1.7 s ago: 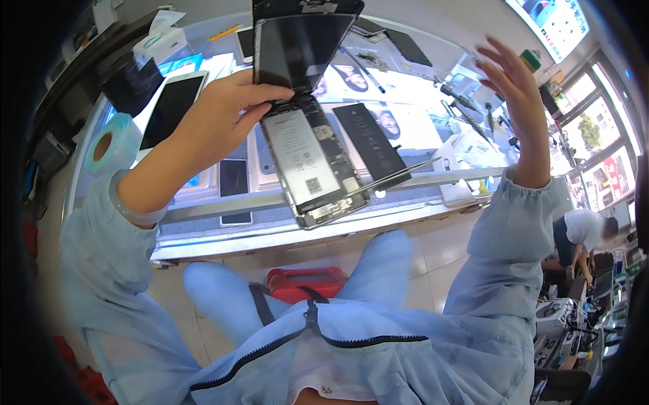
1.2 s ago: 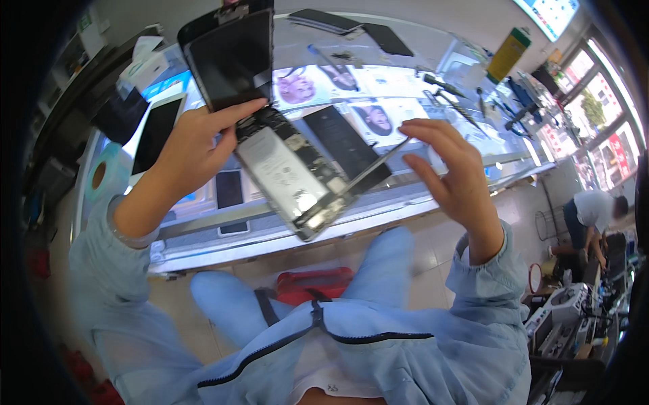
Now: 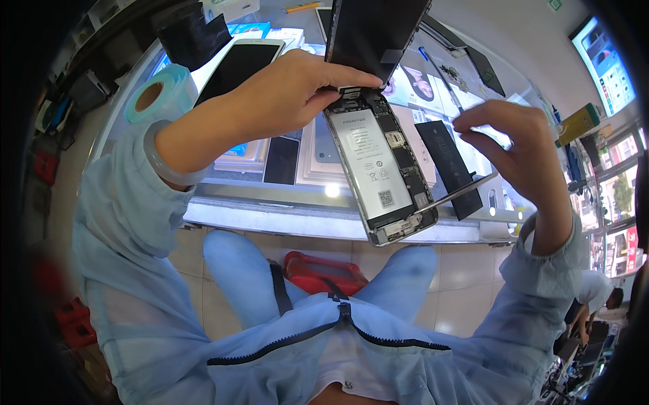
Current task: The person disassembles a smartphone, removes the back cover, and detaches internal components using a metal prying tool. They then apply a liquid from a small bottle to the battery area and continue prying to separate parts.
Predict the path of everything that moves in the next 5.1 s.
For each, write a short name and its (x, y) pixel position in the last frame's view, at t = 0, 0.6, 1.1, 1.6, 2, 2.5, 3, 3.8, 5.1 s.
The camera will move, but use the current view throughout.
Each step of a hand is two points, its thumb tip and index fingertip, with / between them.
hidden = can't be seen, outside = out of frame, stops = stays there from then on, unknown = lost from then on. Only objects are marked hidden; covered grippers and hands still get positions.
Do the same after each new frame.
black phone screen assembly: (373, 30) (391, 36) (389, 26) (395, 24) (393, 22) (393, 22) (393, 24) (388, 27) (388, 26)
left hand: (332, 94)/(377, 83) (335, 91)/(382, 77) (340, 89)/(380, 68) (340, 90)/(378, 70) (339, 90)/(378, 72) (341, 89)/(378, 70) stops
right hand: (465, 134)/(465, 125) (437, 122)/(424, 106) (392, 107)/(393, 97) (398, 114)/(398, 108) (410, 101)/(412, 96) (396, 111)/(397, 102) (400, 116)/(400, 111) (394, 119)/(397, 110) (399, 103)/(400, 91)

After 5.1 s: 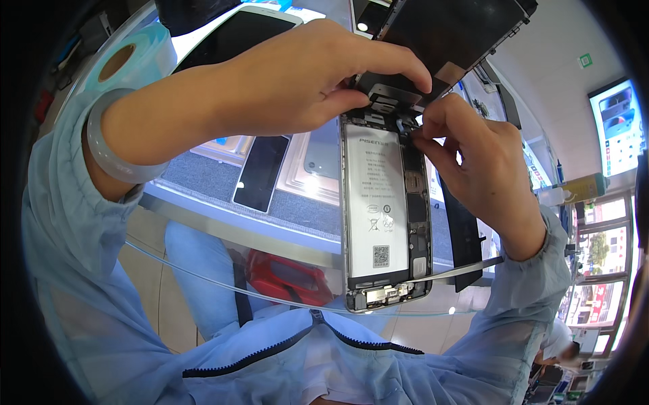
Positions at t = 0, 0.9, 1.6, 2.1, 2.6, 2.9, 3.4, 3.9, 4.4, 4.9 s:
black phone screen assembly: (446, 40) (442, 36) (443, 37) (446, 32) (437, 30) (432, 30) (435, 33) (432, 32) (432, 35) outside
left hand: (354, 98)/(413, 85) (354, 98)/(414, 85) (355, 101)/(414, 87) (359, 101)/(414, 86) (350, 105)/(407, 84) (353, 102)/(411, 80) (355, 103)/(416, 80) (353, 103)/(413, 80) (352, 103)/(413, 79) (355, 62)/(417, 33)
right hand: (426, 137)/(435, 126) (429, 138)/(440, 112) (431, 131)/(446, 112) (428, 136)/(430, 118) (421, 135)/(425, 115) (422, 130)/(424, 115) (440, 121)/(449, 114) (426, 138)/(431, 125) (424, 141)/(430, 140) (470, 85)/(484, 77)

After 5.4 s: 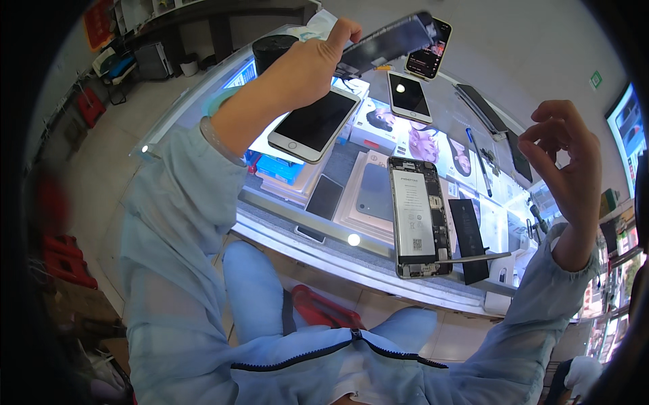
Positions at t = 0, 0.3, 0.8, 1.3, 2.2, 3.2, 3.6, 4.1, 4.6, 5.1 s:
opened smartphone body with silver battery: (420, 215) (420, 215) (420, 215) (420, 215) (437, 213) (386, 248) (390, 279) (403, 302) (396, 324) (387, 317)
black phone screen assembly: (385, 46) (351, 86) (351, 113) (368, 129) stops
metal tweezers: (473, 259) (473, 259) (473, 259) (473, 259) (500, 261) (458, 319) (457, 353) (450, 374) (439, 395) (434, 387)
small translucent squeeze bottle: hidden hidden hidden hidden (564, 213) (564, 213) (564, 213) (522, 294) (434, 345) (433, 334)
left hand: (331, 65)/(353, 35) (325, 84)/(347, 68) (303, 103)/(319, 94) (410, 214)/(406, 138) (432, 271)/(433, 203) (401, 326)/(384, 252) (395, 358)/(390, 293) (395, 376)/(396, 306) (380, 388)/(390, 318) (373, 382)/(376, 314)
right hand: (522, 143)/(535, 122) (540, 229)/(560, 214) (538, 316)/(550, 310) (430, 317)/(444, 313) (412, 285)/(436, 276) (567, 267)/(581, 261) (555, 209)/(561, 204) (516, 314)/(550, 263) (450, 352)/(448, 327) (463, 340)/(454, 300)

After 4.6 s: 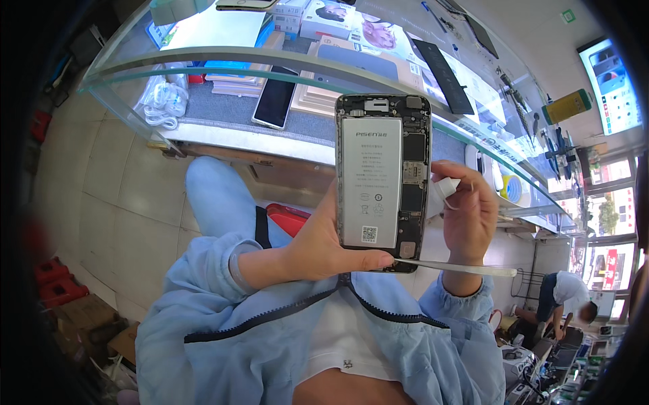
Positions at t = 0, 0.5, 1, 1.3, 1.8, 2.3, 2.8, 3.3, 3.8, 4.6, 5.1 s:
opened smartphone body with silver battery: (382, 179) (371, 171) (312, 137) (311, 119) (303, 122) (310, 117) (294, 101) (297, 97) (305, 100) (296, 107) (295, 108)
metal tweezers: (456, 267) (450, 255) (424, 200) (424, 164) hidden hidden hidden hidden hidden hidden hidden
small translucent squeeze bottle: (434, 197) (428, 188) (509, 184) (491, 202) (341, 158) (352, 124) (341, 97) (362, 124) (375, 134) (395, 166) (416, 183)
left hand: (385, 263)/(374, 168) (374, 257)/(357, 163) (363, 193)/(346, 158) (364, 170)/(353, 141) (329, 170)/(347, 136) (361, 159)/(342, 130) (354, 143)/(321, 111) (357, 145)/(315, 108) (363, 156)/(326, 116) (359, 156)/(319, 119) (358, 160)/(320, 118)
right hand: (458, 194)/(445, 168) (469, 180)/(442, 142) (533, 185)/(517, 158) (525, 200)/(513, 163) (308, 176)/(336, 111) (320, 134)/(332, 88) (313, 111)/(310, 61) (338, 130)/(339, 79) (351, 135)/(361, 92) (377, 160)/(394, 128) (403, 187)/(409, 149)

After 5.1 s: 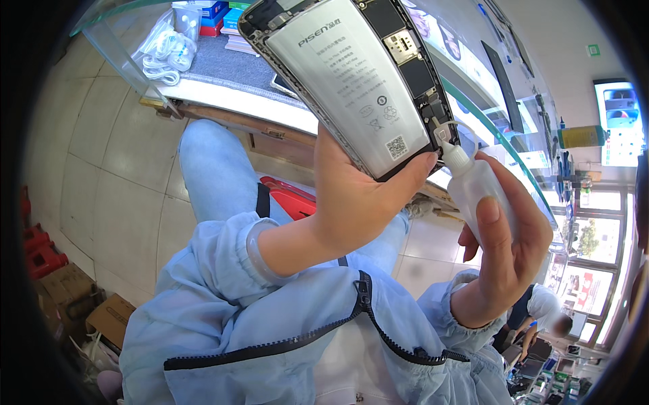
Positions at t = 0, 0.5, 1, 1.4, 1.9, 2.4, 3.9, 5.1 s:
opened smartphone body with silver battery: (355, 79) (352, 82) (351, 84) (355, 90) (376, 141) (410, 173) hidden (387, 168)
metal tweezers: hidden hidden hidden hidden (455, 256) (465, 288) hidden (450, 299)
small translucent squeeze bottle: (480, 196) (474, 193) (474, 192) (484, 197) (509, 244) (502, 257) (522, 251) (556, 147)
left hand: (425, 159)/(393, 100) (428, 163)/(391, 107) (423, 166)/(400, 117) (414, 170)/(389, 112) (423, 242)/(395, 165) (426, 269)/(414, 182) unknown
right hand: (478, 202)/(483, 161) (475, 195)/(477, 160) (468, 197)/(474, 154) (460, 212)/(486, 161) (478, 263)/(515, 206) (490, 276)/(501, 230) (492, 272)/(506, 241) (550, 138)/(562, 142)

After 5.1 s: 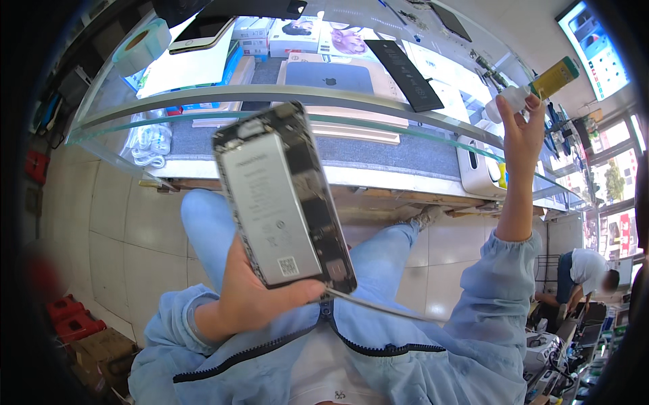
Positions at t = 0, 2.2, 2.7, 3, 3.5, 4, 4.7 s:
opened smartphone body with silver battery: (284, 202) (325, 162) (321, 167) (325, 163) (322, 163) (352, 158) (327, 107)
metal tweezers: (385, 309) (370, 251) (375, 256) (372, 248) (369, 252) (380, 274) (370, 284)
white battery adhesive strip: hidden hidden hidden hidden (334, 266) (344, 268) (333, 247)
left hand: (318, 288)/(300, 214) (246, 166)/(360, 159) (243, 159)/(362, 153) (250, 154)/(366, 155) (234, 163)/(364, 159) (256, 144)/(393, 150) (245, 86)/(378, 86)
right hand: (502, 97)/(523, 95) (380, 268)/(379, 257) (385, 255)/(388, 240) (381, 249)/(388, 237) (374, 255)/(384, 241) (395, 260)/(398, 257) (392, 272)/(391, 271)

